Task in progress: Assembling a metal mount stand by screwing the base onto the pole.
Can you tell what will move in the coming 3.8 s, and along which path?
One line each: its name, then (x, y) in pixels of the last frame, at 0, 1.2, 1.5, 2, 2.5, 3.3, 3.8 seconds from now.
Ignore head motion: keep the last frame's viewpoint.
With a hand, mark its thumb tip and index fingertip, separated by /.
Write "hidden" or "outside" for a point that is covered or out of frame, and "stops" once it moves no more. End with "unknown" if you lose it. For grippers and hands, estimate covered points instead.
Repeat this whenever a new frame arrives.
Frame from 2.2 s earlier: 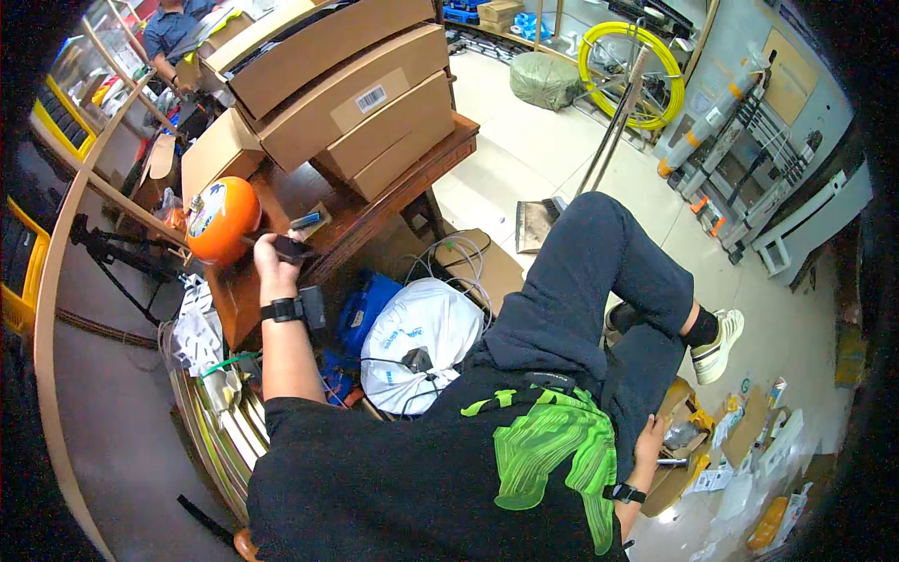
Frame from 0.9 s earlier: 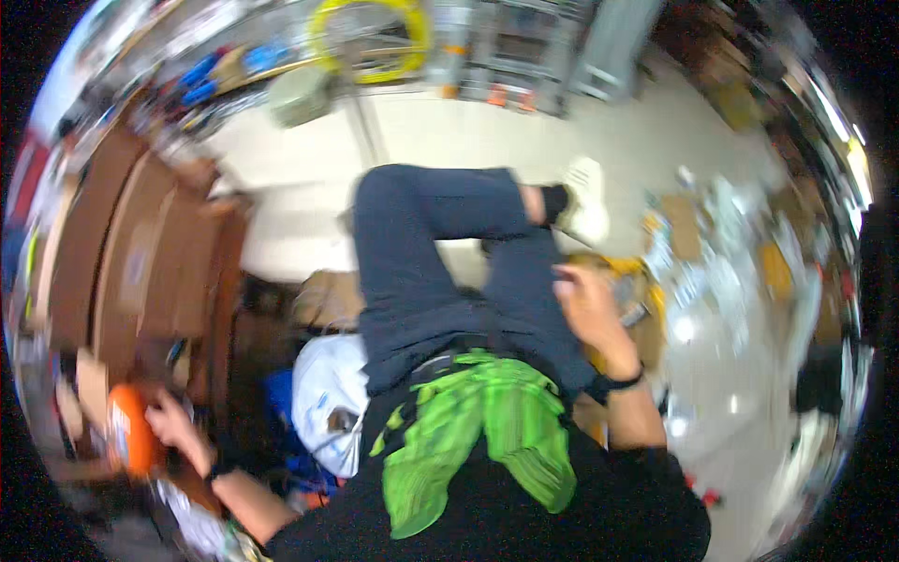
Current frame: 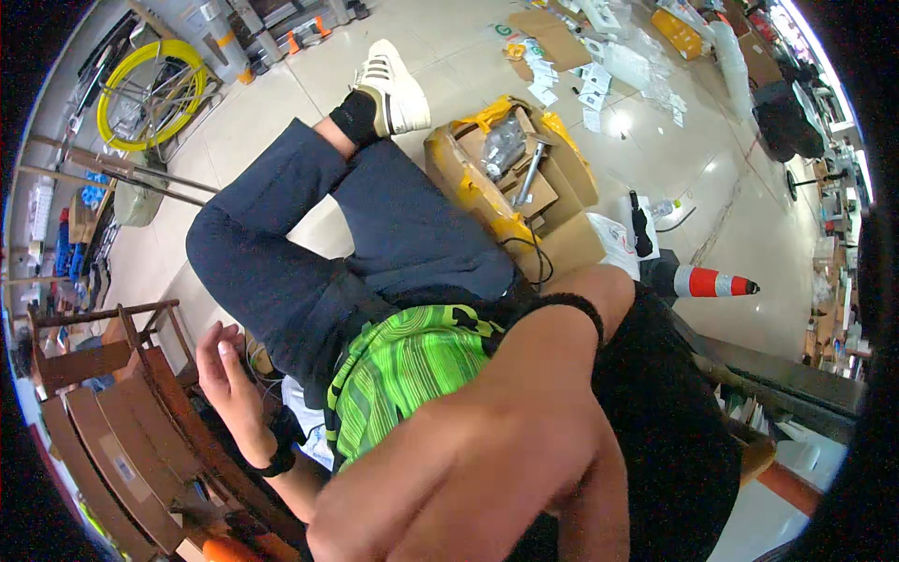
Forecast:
left hand: (222, 341)/(220, 323) (300, 319)/(294, 305) (305, 321)/(296, 306) (312, 326)/(303, 310) (304, 308)/(298, 297) (325, 290)/(318, 278) (280, 316)/(276, 299)
right hand: outside (327, 498)/(331, 527) (240, 471)/(230, 494) outside/(291, 521) (316, 245)/(301, 224) (368, 202)/(371, 200) (372, 176)/(371, 177)

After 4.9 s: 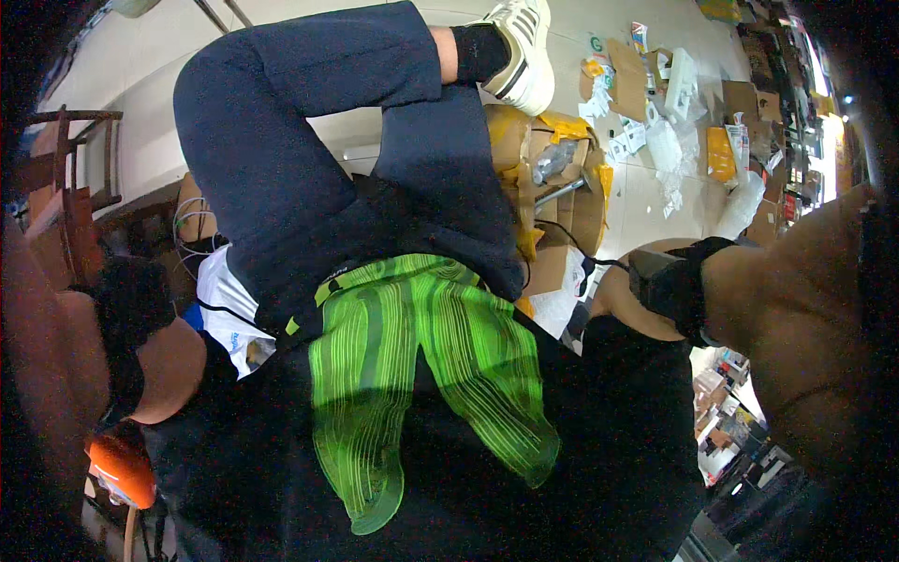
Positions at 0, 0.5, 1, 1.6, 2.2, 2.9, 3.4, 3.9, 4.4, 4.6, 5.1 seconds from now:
left hand: (538, 83)/(528, 69) (547, 73)/(540, 49) (519, 88)/(515, 65) outside (304, 21)/(321, 26) (276, 36)/(291, 36) (261, 41)/(278, 40) (251, 46)/(265, 40) (257, 60)/(271, 58) (255, 57)/(272, 53) (271, 50)/(284, 46)
right hand: (786, 128)/(800, 100) outside (691, 14)/outside (406, 6)/outside (418, 39)/(408, 40) (379, 46)/(380, 45) (382, 54)/(383, 53) (394, 61)/(394, 58) (404, 73)/(404, 73) (409, 69)/(410, 67) (420, 71)/(417, 69)

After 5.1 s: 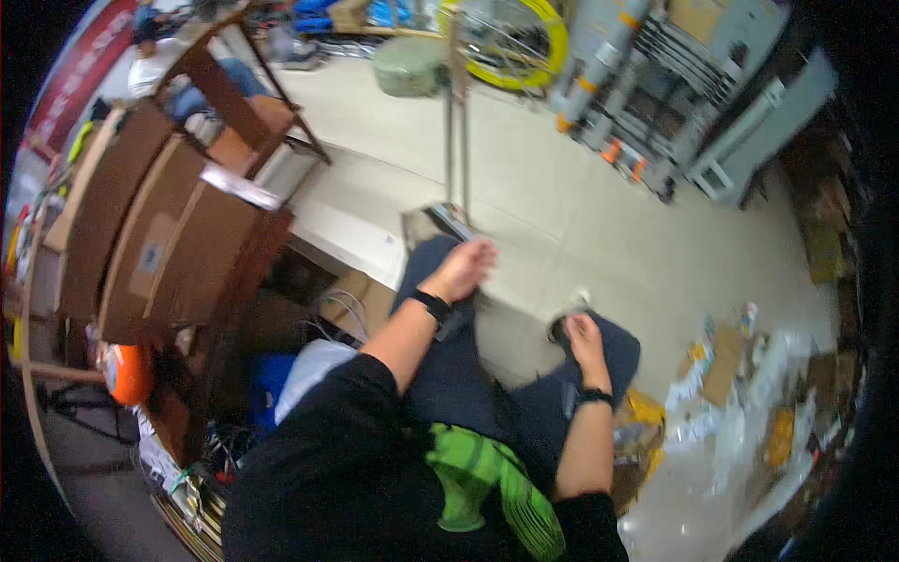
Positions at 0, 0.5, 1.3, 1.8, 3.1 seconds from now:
left hand: (482, 243)/(491, 247) (492, 244)/(503, 248) (491, 246)/(503, 249) (476, 231)/(487, 234) (134, 130)/(132, 122)

